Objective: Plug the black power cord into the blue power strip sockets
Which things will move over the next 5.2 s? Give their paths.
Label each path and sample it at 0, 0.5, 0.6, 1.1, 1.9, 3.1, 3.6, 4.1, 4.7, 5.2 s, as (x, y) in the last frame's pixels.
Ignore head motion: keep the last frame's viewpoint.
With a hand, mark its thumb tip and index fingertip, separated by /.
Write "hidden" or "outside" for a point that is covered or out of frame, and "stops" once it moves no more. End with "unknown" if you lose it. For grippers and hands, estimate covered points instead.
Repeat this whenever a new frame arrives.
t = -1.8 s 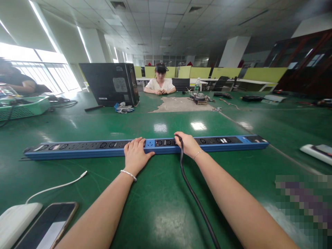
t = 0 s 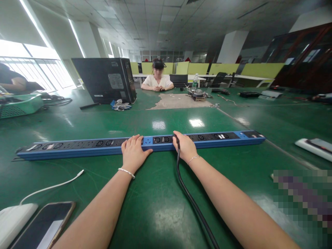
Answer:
black power cord with plug: (177, 140) (177, 141) (177, 141) (177, 142) (189, 124) (215, 134) (214, 136) (213, 137) (212, 137) (210, 137)
left hand: (150, 149)/(144, 138) (157, 153)/(155, 139) stops
right hand: (175, 139)/(173, 133) (174, 139)/(173, 133) (174, 139)/(173, 134) (174, 140)/(173, 135) (185, 124)/(184, 119) (211, 133)/(207, 131) (210, 137)/(207, 132) (210, 137)/(207, 131) (214, 134)/(212, 132) (212, 136)/(210, 134)

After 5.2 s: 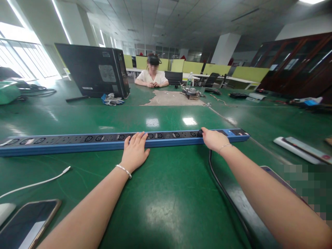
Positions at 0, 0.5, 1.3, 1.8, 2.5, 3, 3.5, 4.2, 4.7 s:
black power cord with plug: (201, 133) (202, 133) (215, 128) (230, 129) (226, 129) (225, 130) (224, 133) stops
right hand: (203, 133)/(202, 131) (203, 135)/(202, 130) (215, 128)/(213, 135) (229, 128)/(229, 135) (226, 129)/(228, 134) (225, 130)/(228, 135) (222, 131)/(226, 137) (221, 131)/(225, 136) (222, 131)/(228, 138)

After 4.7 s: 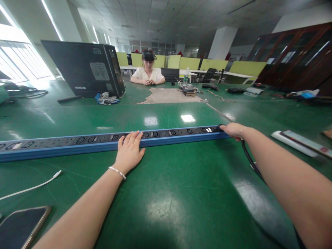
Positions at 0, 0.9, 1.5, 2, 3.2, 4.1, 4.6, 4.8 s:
black power cord with plug: (220, 128) (245, 116) (231, 125) (228, 126) (227, 126) (242, 120) (226, 125) (222, 125)
right hand: (218, 127)/(226, 134) (247, 113)/(249, 122) (230, 124)/(234, 130) (227, 125)/(231, 129) (226, 126)/(232, 131) (242, 118)/(247, 126) (225, 123)/(230, 131) (222, 124)/(227, 132)

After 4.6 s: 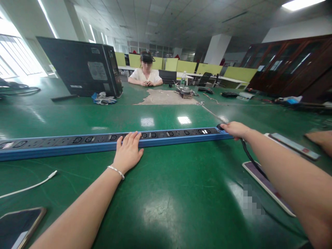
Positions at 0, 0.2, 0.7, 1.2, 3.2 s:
black power cord with plug: (220, 127) (217, 127) (217, 128) (215, 130) hidden

